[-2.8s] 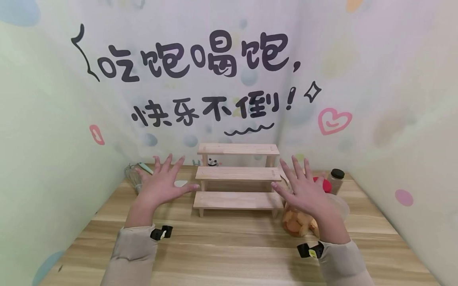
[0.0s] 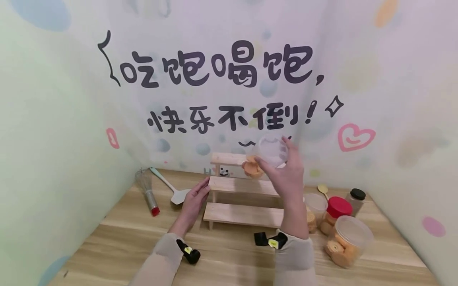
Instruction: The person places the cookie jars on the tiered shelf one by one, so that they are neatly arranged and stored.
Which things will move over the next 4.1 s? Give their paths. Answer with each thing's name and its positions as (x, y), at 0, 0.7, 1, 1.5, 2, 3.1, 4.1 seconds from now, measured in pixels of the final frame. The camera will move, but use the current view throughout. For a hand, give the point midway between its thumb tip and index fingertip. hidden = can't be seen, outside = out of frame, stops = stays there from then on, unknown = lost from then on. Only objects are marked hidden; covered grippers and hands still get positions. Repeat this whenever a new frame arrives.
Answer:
tall clear cookie jar: (263, 157) (252, 154) (252, 149) (252, 146) (250, 144) (243, 142) (238, 142)
right hand: (269, 149) (253, 148) (254, 151) (255, 154) (253, 156) (249, 159) (244, 154)

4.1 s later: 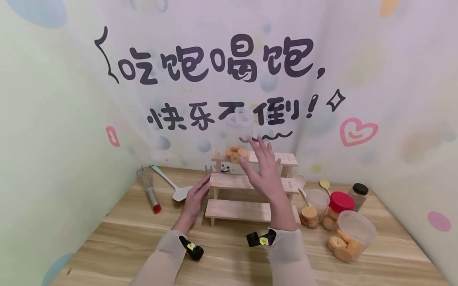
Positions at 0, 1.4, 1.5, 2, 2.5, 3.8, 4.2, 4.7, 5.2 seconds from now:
wide clear cookie jar: (351, 237) (346, 237) (344, 237) (335, 237) (335, 242) (274, 244) (259, 230) (283, 156) (278, 155)
right hand: (244, 150) (349, 230) (346, 230) (333, 234) (333, 237) (273, 241) (258, 225) (281, 151) (274, 151)

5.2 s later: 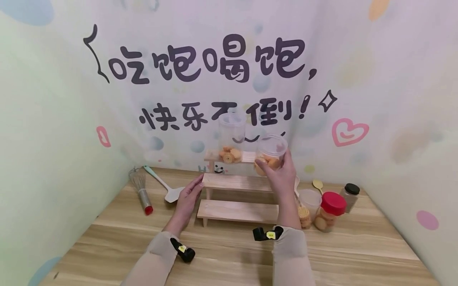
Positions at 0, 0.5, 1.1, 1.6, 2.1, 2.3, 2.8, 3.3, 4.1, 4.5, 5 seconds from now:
wide clear cookie jar: (270, 155) (270, 152) (271, 151) (271, 149) (268, 145) stops
right hand: (267, 151) (270, 147) (273, 148) (274, 149) (272, 154) (272, 154) (272, 154) (272, 154) (274, 151) (274, 146) (291, 169)

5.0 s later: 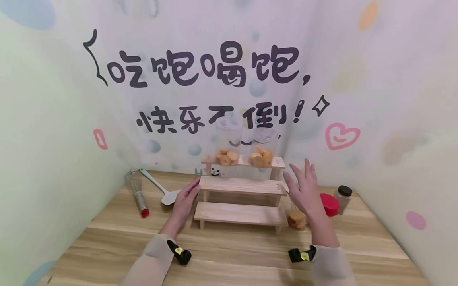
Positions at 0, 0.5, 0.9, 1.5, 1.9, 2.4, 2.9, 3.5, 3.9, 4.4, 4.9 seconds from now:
small clear cookie jar: (299, 214) (299, 217) (302, 225) (301, 224) (301, 224) (300, 223) (300, 224) (303, 222) (278, 230) (247, 233) (243, 234)
right hand: (286, 171) (291, 206) (299, 215) (297, 217) (299, 217) (300, 217) (299, 219) (302, 220) (277, 227) (245, 228) (241, 228)

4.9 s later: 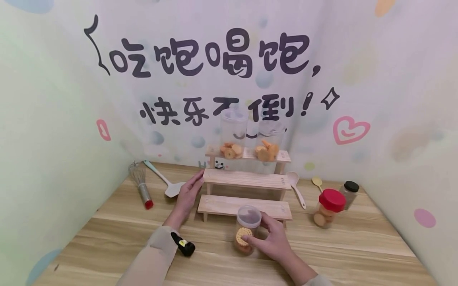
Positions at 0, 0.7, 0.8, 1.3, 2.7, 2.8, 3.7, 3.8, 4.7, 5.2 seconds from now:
small clear cookie jar: (247, 230) (247, 175) (248, 173) (248, 172) (234, 170) (234, 170) (232, 168) stops
right hand: (245, 223) (244, 171) (246, 169) (245, 170) (233, 172) (233, 172) (233, 171) (233, 171) (234, 171) (237, 166)

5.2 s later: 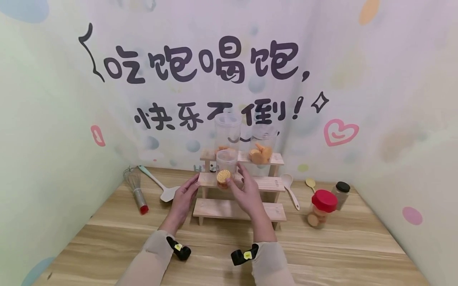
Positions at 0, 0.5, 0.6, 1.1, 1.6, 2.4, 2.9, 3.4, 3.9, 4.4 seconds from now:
red-lidded cookie jar: (321, 209) (321, 209) (321, 209) (321, 209) (315, 209) (314, 206) (314, 207) (314, 205) (315, 205) (315, 194)
right hand: (231, 169) (255, 161) (268, 164) (325, 200) (311, 212) (308, 212) (307, 210) (309, 209) (310, 208) (308, 199)

